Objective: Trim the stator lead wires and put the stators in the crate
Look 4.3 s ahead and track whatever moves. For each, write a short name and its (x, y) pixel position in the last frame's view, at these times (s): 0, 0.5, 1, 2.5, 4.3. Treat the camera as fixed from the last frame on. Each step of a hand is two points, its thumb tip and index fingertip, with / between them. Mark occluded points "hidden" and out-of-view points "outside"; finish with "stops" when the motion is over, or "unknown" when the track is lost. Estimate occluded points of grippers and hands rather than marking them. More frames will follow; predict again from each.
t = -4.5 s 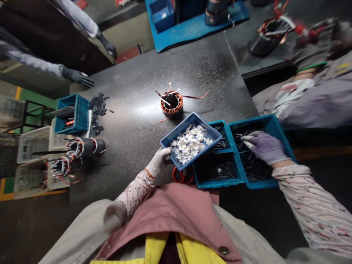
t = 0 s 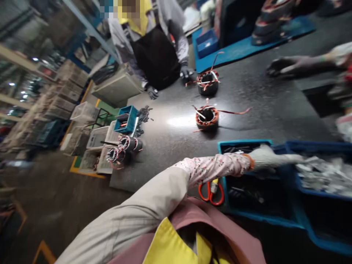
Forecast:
copper-wound stator with lead wires: (207, 118) (207, 119) (197, 140) (182, 169) (179, 171)

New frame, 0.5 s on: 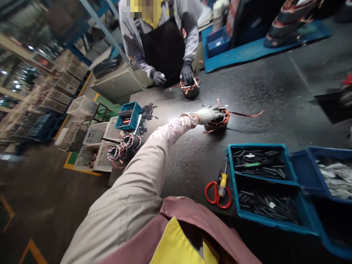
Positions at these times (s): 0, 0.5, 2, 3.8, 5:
copper-wound stator with lead wires: (218, 120) (208, 140) (191, 170) (185, 172) (185, 171)
left hand: (214, 116)/(222, 113) (205, 150)/(208, 141) (194, 179)/(201, 178) (161, 165)/(165, 161) (172, 176)/(177, 171)

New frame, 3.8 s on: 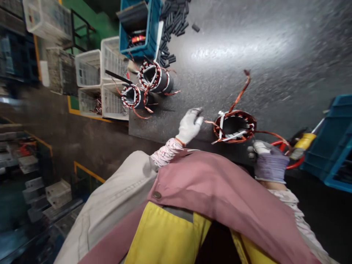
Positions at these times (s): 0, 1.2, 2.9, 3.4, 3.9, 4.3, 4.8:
red-handled scissors: (287, 150) (287, 150) (285, 167) (278, 161) (273, 156) (275, 145) (275, 145)
left hand: (200, 117)/(204, 110) (226, 132)/(232, 127) (251, 146)/(250, 151) (255, 147)/(253, 150) (229, 138)/(232, 132) (231, 136)/(233, 127) (237, 137)/(238, 131)
right hand: (254, 143)/(253, 142) (259, 148)/(253, 147) (263, 170)/(262, 157) unknown

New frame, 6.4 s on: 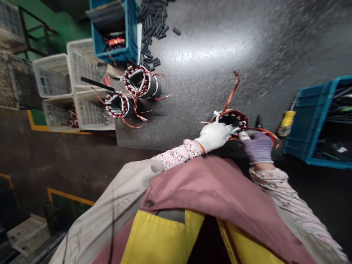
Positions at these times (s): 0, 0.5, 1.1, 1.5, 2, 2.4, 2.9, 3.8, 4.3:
copper-wound stator with lead wires: (232, 124) (231, 124) (230, 124) (226, 126) (212, 124) (211, 123) (213, 126) (220, 124) (223, 126)
left hand: (231, 134)/(232, 128) (231, 133)/(232, 129) (232, 132)/(233, 128) (236, 122)/(237, 121) (216, 116)/(217, 111) (215, 112)/(214, 109) (218, 113)/(215, 115) (209, 136)/(208, 138) (193, 139)/(188, 144)
right hand: (239, 132)/(239, 136) (239, 133)/(240, 136) (233, 127)/(237, 135) (232, 128)/(232, 130) (214, 128)/(224, 117) (220, 123)/(222, 111) (221, 117)/(225, 108) (216, 141)/(218, 128) (215, 140)/(216, 126)

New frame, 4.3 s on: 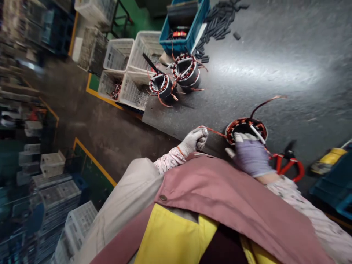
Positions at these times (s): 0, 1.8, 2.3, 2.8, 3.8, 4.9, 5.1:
copper-wound stator with lead wires: (246, 134) hidden (261, 133) (257, 129) (235, 126) (239, 124) (239, 123)
left hand: (210, 133)/(204, 137) (230, 138)/(228, 144) (231, 150)/(226, 152) (218, 140)/(219, 145) (212, 128)/(212, 130) (204, 132)/(205, 133) (207, 136)/(208, 138)

